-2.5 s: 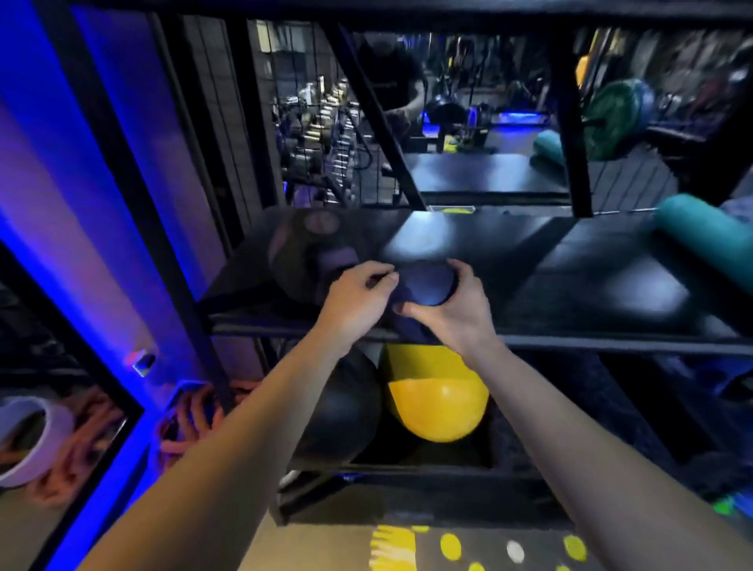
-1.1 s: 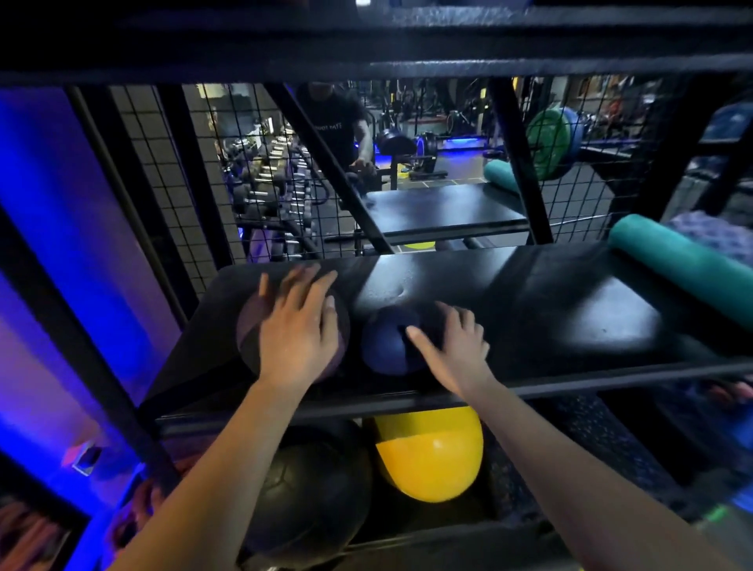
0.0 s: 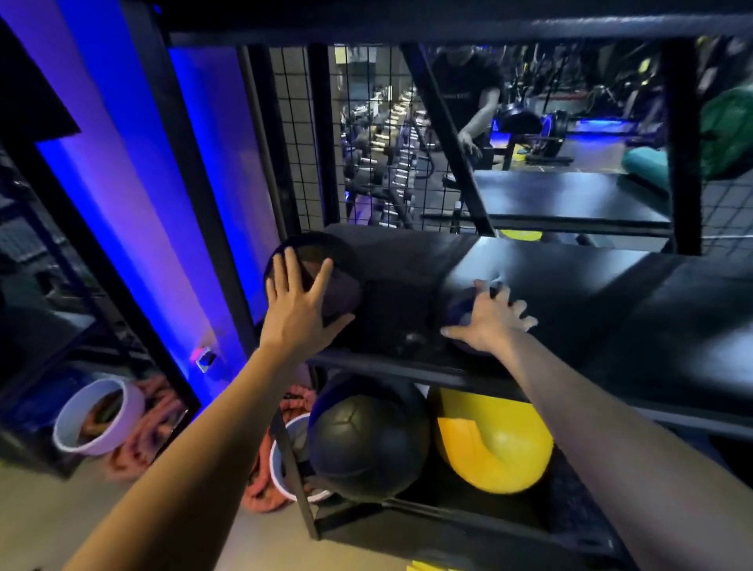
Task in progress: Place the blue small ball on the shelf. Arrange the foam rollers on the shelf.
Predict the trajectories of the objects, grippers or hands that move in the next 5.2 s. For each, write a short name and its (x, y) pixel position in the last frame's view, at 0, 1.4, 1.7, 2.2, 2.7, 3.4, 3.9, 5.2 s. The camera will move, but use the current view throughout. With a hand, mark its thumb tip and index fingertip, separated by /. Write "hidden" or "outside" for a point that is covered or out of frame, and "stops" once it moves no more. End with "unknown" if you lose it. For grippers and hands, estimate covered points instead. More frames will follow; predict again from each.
small blue ball: (473, 318) (396, 313) (398, 315) (394, 318) (394, 317) (398, 316) (407, 324) hidden
left hand: (351, 318)/(327, 264) (313, 256)/(303, 243) (334, 260)/(306, 257) (315, 258)/(316, 237) (340, 293)/(321, 245) (355, 289)/(341, 238) (379, 252)/(366, 212) outside
right hand: (440, 332)/(479, 286) (377, 342)/(397, 281) (374, 346)/(396, 282) (370, 353)/(396, 284) (372, 353)/(410, 281) (370, 338)/(419, 286) (418, 299)/(473, 277) outside

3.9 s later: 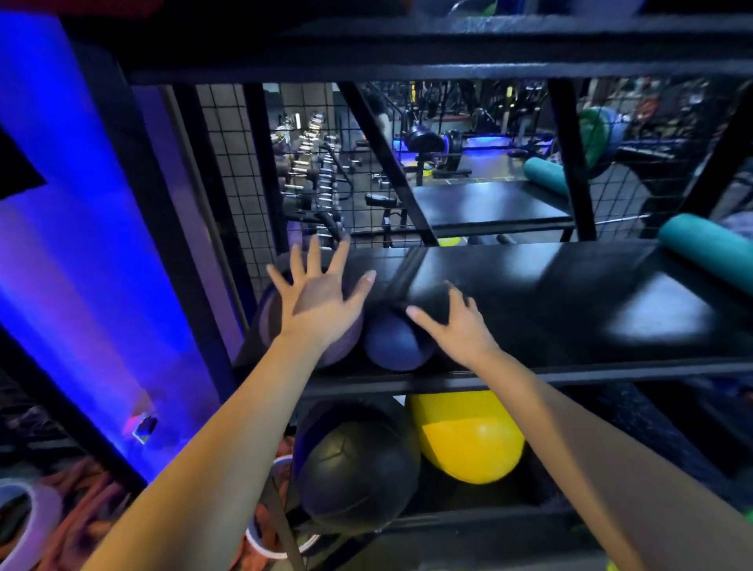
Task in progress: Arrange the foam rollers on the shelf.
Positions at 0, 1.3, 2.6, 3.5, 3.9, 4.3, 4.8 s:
smooth teal foam roller: (711, 250) outside outside outside outside outside outside
pink and lilac knobbly foam roller: (737, 224) (737, 224) outside (685, 276) (703, 293) (728, 285) (730, 285)
left hand: (370, 272)/(346, 236) outside outside outside outside outside outside
right hand: (409, 310)/(448, 283) outside outside outside outside outside outside

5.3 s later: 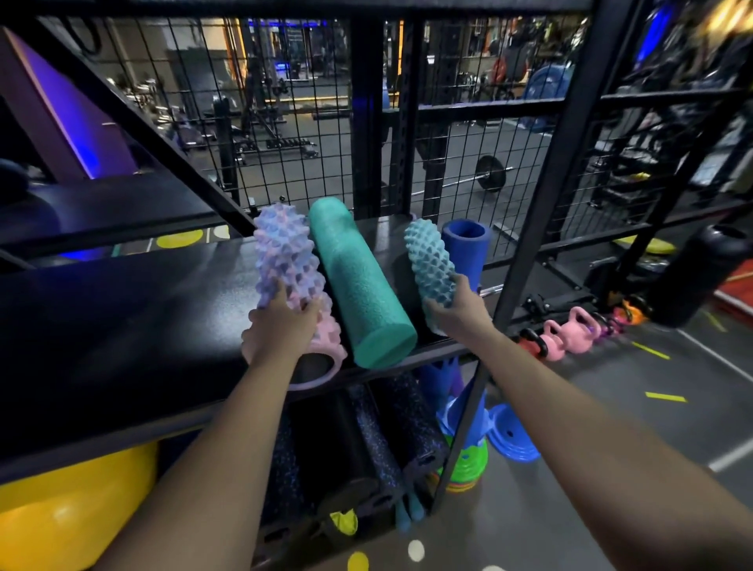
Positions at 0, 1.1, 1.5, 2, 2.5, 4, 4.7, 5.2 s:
pink and lilac knobbly foam roller: (295, 292) (318, 295) (323, 306) (323, 306) hidden hidden hidden hidden
small teal knobbly foam roller: (432, 271) (414, 287) (414, 287) (414, 287) hidden hidden hidden hidden
smooth black foam roller: (335, 447) (335, 447) (335, 447) (335, 447) (337, 417) (339, 411) (387, 388) (382, 391)
blue-speckled black foam roller: (376, 438) (376, 438) (376, 438) (376, 438) (374, 429) (364, 410) (342, 405) (342, 405)
left hand: (313, 296)/(274, 275) (347, 283)/(314, 256) (394, 434)/(399, 421) (379, 496)/(375, 446) (355, 501)/(361, 455) (361, 471)/(325, 434) (386, 427)/(374, 409) (382, 440)/(370, 422)
right hand: (428, 300)/(452, 277) (440, 302)/(457, 273) (461, 406)/(460, 411) (428, 508)/(427, 512) (384, 470)/(376, 492) (382, 438)/(386, 465) (407, 413)/(408, 420) (404, 423)/(410, 417)

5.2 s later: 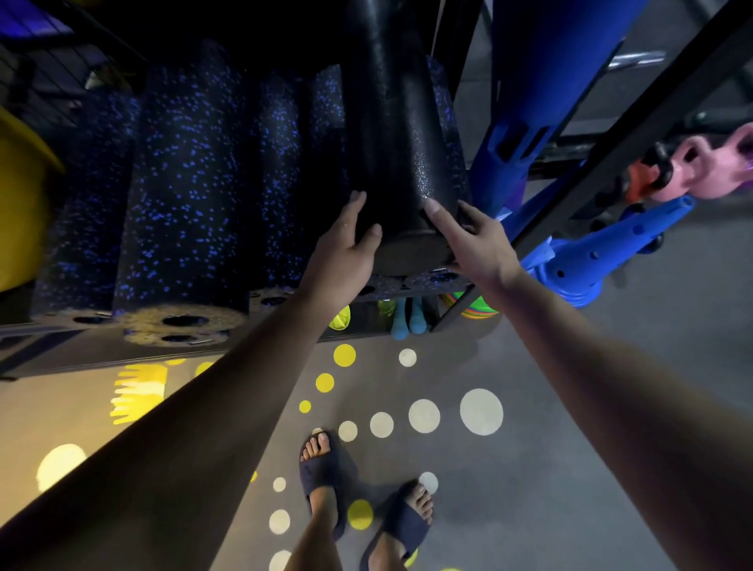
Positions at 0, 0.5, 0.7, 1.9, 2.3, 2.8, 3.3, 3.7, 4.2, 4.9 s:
smooth black foam roller: (400, 141) (392, 145) (382, 153) stops
thick blue-speckled black foam roller: (188, 194) (188, 194) (188, 194) (159, 131) (273, 148) (300, 154) (314, 169) stops
blue-speckled black foam roller: hidden hidden hidden (112, 228) (112, 228) (112, 228) (112, 228) (134, 223) (143, 196) (147, 201)
blue-speckled black foam roller: (280, 188) (280, 188) (280, 188) (258, 228) (241, 226) (218, 224) (218, 224) (226, 223) (234, 215) (249, 216)
left hand: (376, 223)/(363, 191) (346, 229)/(342, 196) (211, 246)/(208, 207) (114, 229)/(65, 149) (243, 251)/(222, 177) (269, 268)/(266, 207) (150, 281)/(133, 233) (171, 336)/(154, 271) (156, 301)/(171, 240) (168, 316)/(175, 257)
right hand: (426, 199)/(440, 202) (423, 211)/(457, 200) (353, 242)/(362, 231) (238, 284)/(231, 306) (294, 249)/(308, 235) (321, 256)/(331, 233) (218, 277)/(219, 252) (220, 311)/(225, 281) (248, 314)/(242, 284) (241, 318)/(236, 287)

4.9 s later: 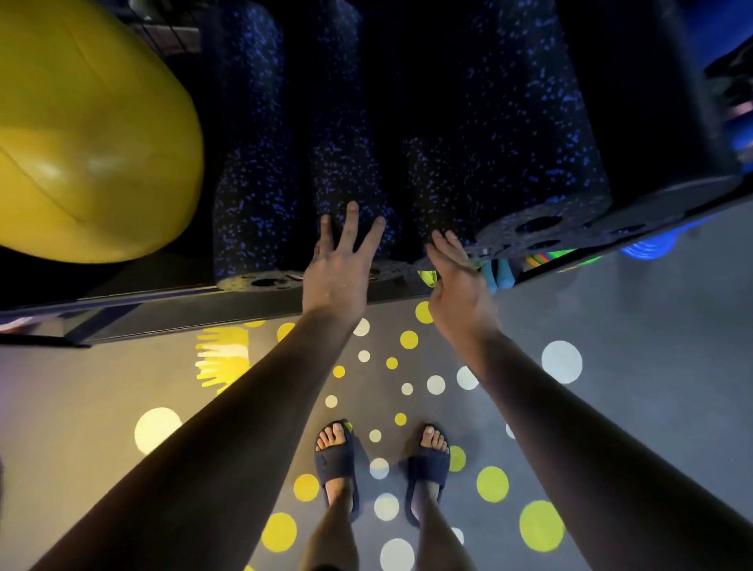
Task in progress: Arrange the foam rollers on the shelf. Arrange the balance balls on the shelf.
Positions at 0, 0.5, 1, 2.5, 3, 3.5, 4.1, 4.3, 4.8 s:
blue-speckled black foam roller: (253, 153) (254, 149) (252, 152) (84, 132) stops
blue-speckled black foam roller: (347, 147) (336, 149) (331, 139) (229, 131) stops
blue-speckled black foam roller: (433, 165) (422, 132) stops
large yellow wall ball: (92, 132) (92, 132) (92, 132) (92, 132) (88, 155) (77, 188) (47, 187) (64, 167) (37, 141)
left hand: (357, 277)/(375, 213) (286, 296)/(257, 214) (269, 286)/(265, 218) outside outside outside outside outside outside
right hand: (450, 278)/(434, 245) (355, 270)/(350, 215) (364, 262)/(352, 214) (98, 210)/(95, 144) outside outside outside outside outside

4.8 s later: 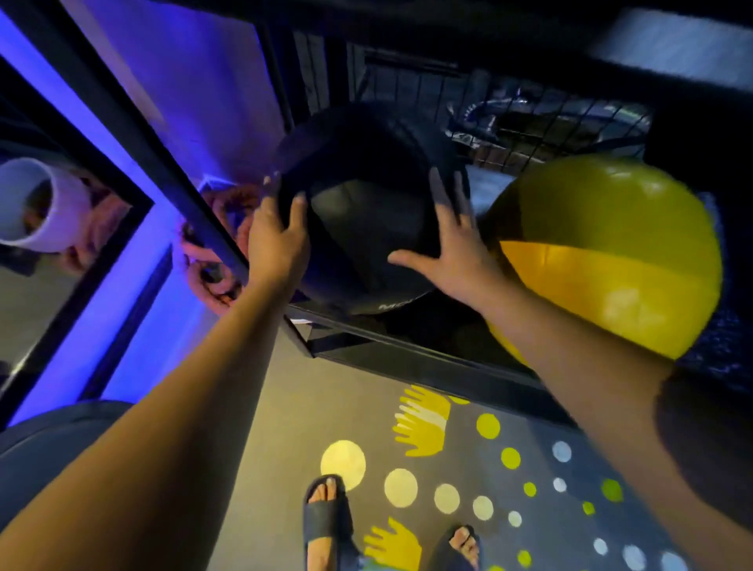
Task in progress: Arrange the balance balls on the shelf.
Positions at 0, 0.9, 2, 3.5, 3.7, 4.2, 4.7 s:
large yellow wall ball: (602, 265) (602, 265) (602, 265) (606, 270) (606, 271) (592, 267) (601, 286)
large black 3KG wall ball: (367, 210) (325, 149) (357, 183) (362, 218) stops
left hand: (303, 195)/(282, 182) (286, 195)/(249, 185) (266, 241)/(263, 237) (472, 275)/(434, 253) (538, 281)/(488, 257) (548, 212)/(502, 220) (619, 249)/(579, 227)
right hand: (390, 252)/(436, 169) (422, 221)/(433, 196) (438, 214)/(435, 210) (571, 290)/(623, 228) (585, 281)/(639, 228) (717, 268)/(716, 285) outside/(745, 266)

